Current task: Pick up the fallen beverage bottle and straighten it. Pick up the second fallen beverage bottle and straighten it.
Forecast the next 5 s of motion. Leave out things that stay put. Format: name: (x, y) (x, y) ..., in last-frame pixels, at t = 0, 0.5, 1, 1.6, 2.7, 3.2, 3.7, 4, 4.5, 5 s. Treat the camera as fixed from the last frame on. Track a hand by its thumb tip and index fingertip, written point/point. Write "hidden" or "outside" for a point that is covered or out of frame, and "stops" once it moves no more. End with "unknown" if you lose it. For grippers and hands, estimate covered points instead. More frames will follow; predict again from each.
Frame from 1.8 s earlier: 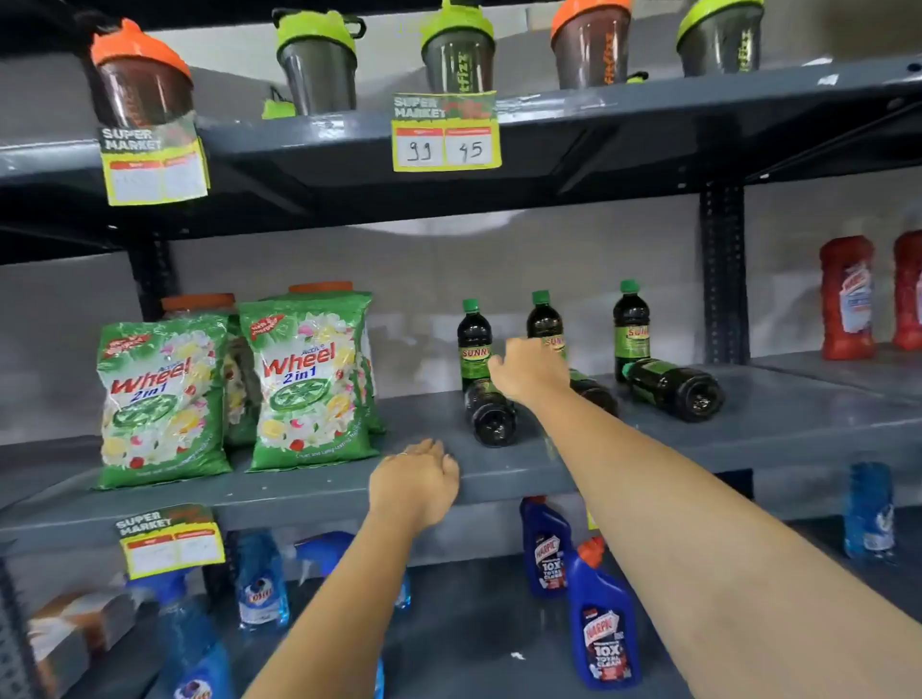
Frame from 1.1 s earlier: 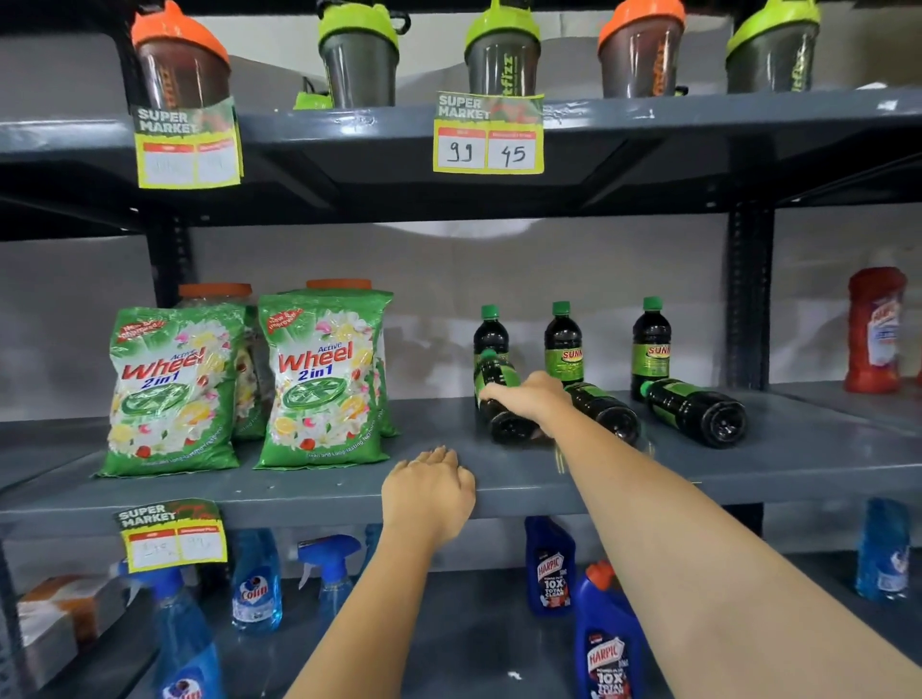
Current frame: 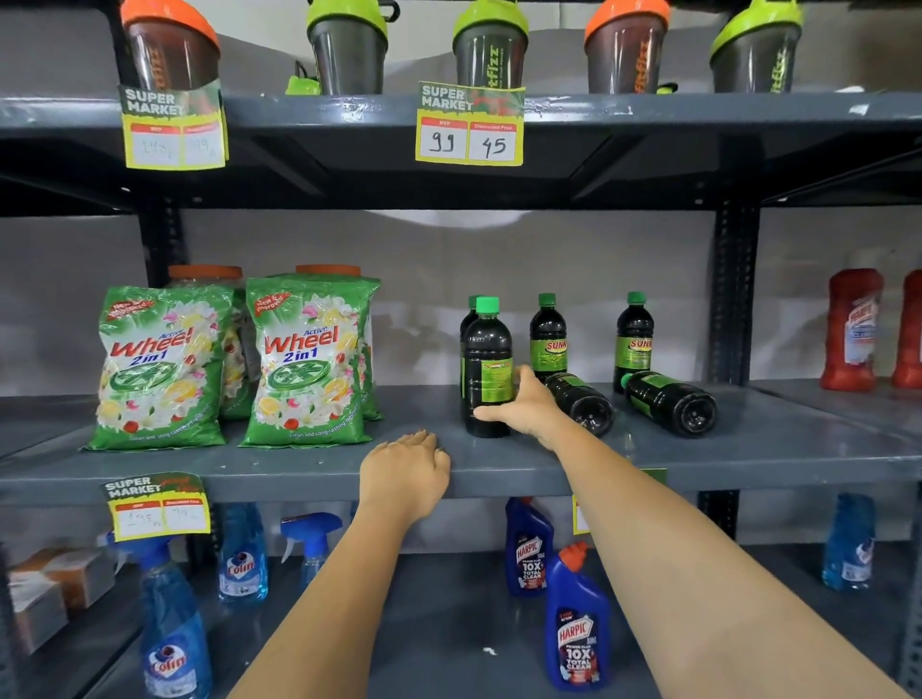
dark Sunny bottle with green cap: (578, 401) (578, 401) (578, 401) (578, 401) (578, 401) (578, 401) (579, 409) (576, 393) (576, 364) (575, 363)
left hand: (436, 446)/(431, 442) (435, 445)/(432, 443) (434, 444)/(432, 440) (434, 444)/(430, 445) (434, 446)/(430, 442) (605, 492)/(589, 465) stops
right hand: (475, 413)/(506, 378) (467, 413)/(504, 380) (468, 415)/(504, 378) (459, 417)/(490, 381) (465, 444)/(498, 394) (605, 371)/(611, 377) (533, 388)/(573, 396) (552, 384)/(575, 391) (554, 400)/(587, 368) (560, 398)/(582, 364)

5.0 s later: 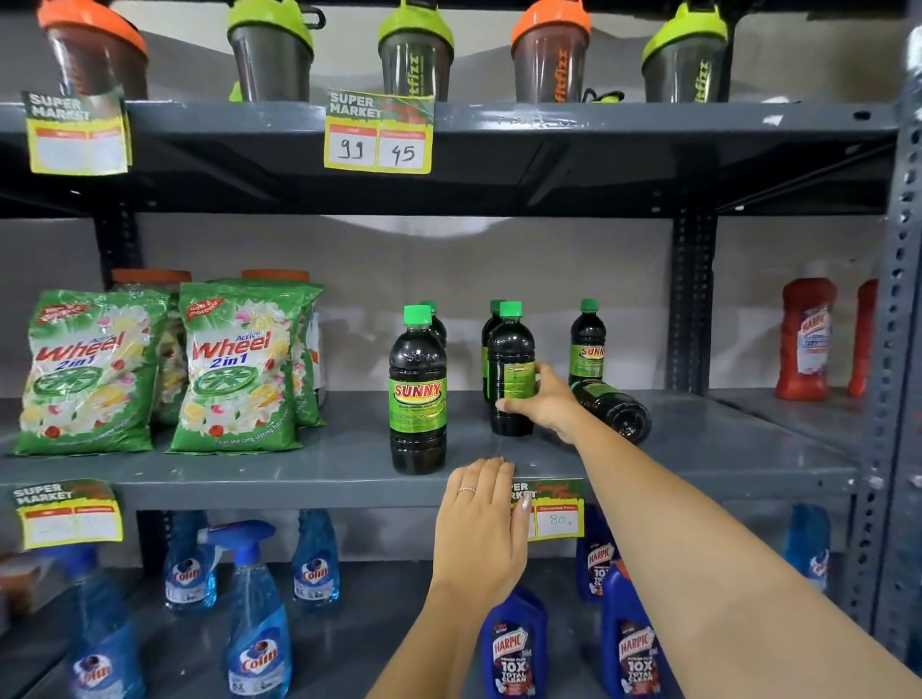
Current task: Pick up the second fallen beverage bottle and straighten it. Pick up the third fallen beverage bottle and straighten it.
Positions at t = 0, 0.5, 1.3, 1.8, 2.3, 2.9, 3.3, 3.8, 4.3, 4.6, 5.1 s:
dark Sunny bottle with green cap: (612, 409) (612, 409) (612, 409) (612, 409) (612, 409) (612, 409) (612, 409) (612, 409) (617, 410) (622, 369) (622, 373)
left hand: (523, 497)/(513, 469) (517, 499)/(508, 472) (518, 498)/(509, 471) (518, 497)/(510, 471) (518, 497)/(509, 471) (520, 500)/(506, 467) (522, 502)/(507, 468) (637, 513)/(614, 470) (660, 506)/(614, 475) (673, 516)/(616, 477) (663, 522)/(611, 473)
right hand: (496, 406)/(524, 371) (494, 401)/(525, 369) (491, 408)/(521, 376) (501, 421)/(516, 388) (486, 421)/(513, 391) (490, 435)/(527, 397) (490, 437)/(536, 397) (628, 366)/(648, 377) (591, 392)/(616, 396) (602, 395)/(641, 378) (599, 405)/(633, 374)

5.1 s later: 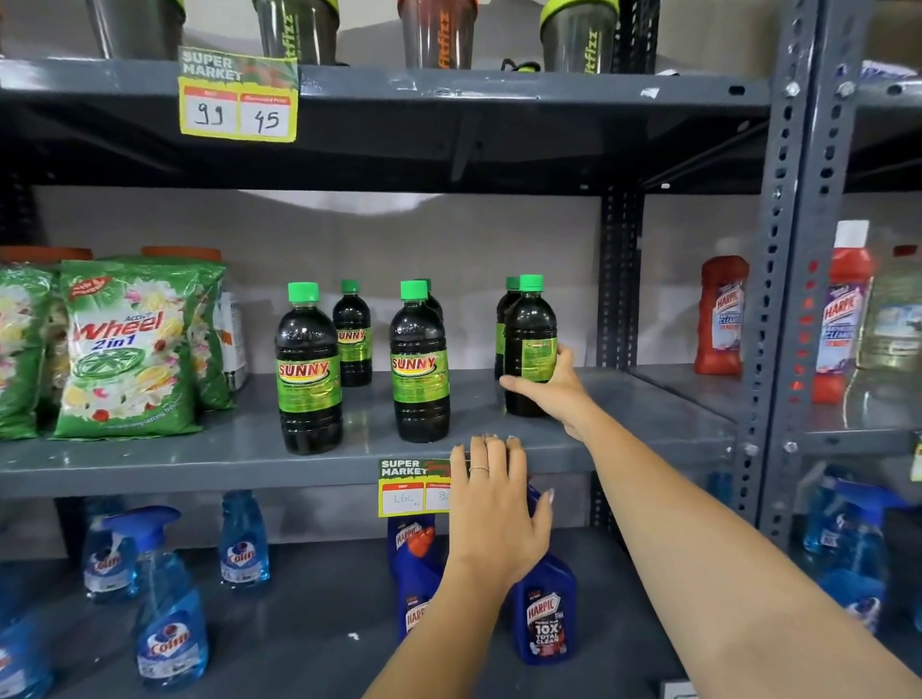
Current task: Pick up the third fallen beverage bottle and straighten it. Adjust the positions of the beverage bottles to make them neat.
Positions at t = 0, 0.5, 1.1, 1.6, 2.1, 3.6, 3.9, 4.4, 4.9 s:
dark Sunny bottle with green cap: (530, 349) (527, 348) (527, 348) (526, 349) (525, 348) (537, 359) (537, 360) (543, 360) (545, 361)
left hand: (546, 492)/(504, 447) (545, 483)/(501, 443) (538, 482)/(502, 445) (529, 480)/(502, 445) (529, 479)/(502, 444) (498, 405)/(474, 354) (457, 411)/(389, 376) (471, 415)/(421, 385) (472, 417)/(421, 385)
right hand: (503, 381)/(542, 350) (507, 380)/(537, 357) (511, 379)/(530, 352) (510, 380)/(532, 351) (501, 387)/(533, 357) (508, 391)/(565, 336) (508, 405)/(545, 354) (516, 408)/(545, 361) (518, 408)/(547, 363)

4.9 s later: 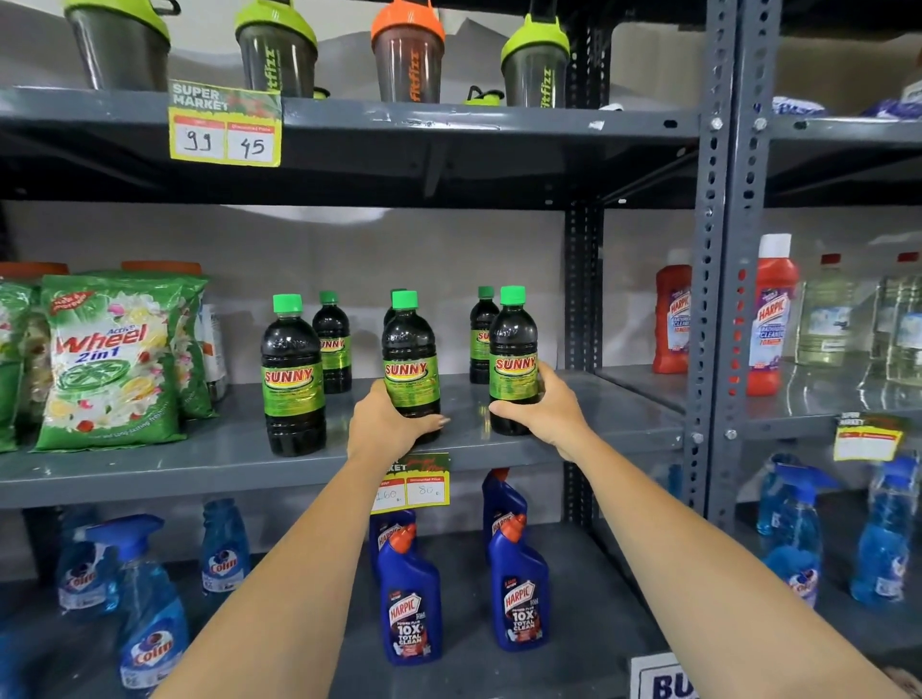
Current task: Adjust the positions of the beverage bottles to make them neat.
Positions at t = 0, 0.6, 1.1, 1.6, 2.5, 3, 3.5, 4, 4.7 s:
dark Sunny bottle with green cap: (411, 369) (411, 370) (414, 369) (412, 370) (403, 371) stops
left hand: (447, 417)/(400, 389) (441, 394)/(391, 387) (326, 435)/(284, 391) (319, 434)/(283, 394) (316, 433)/(290, 398) (318, 434)/(288, 399) (319, 423)/(258, 383) (427, 423)/(370, 372) (418, 424)/(361, 368)
right hand: (490, 407)/(515, 365) (501, 389)/(561, 341) (380, 418)/(419, 374) (386, 423)/(414, 386) (378, 424)/(407, 385) (378, 425)/(403, 386) (373, 421)/(420, 369) (495, 417)/(521, 388) (497, 417)/(521, 384)

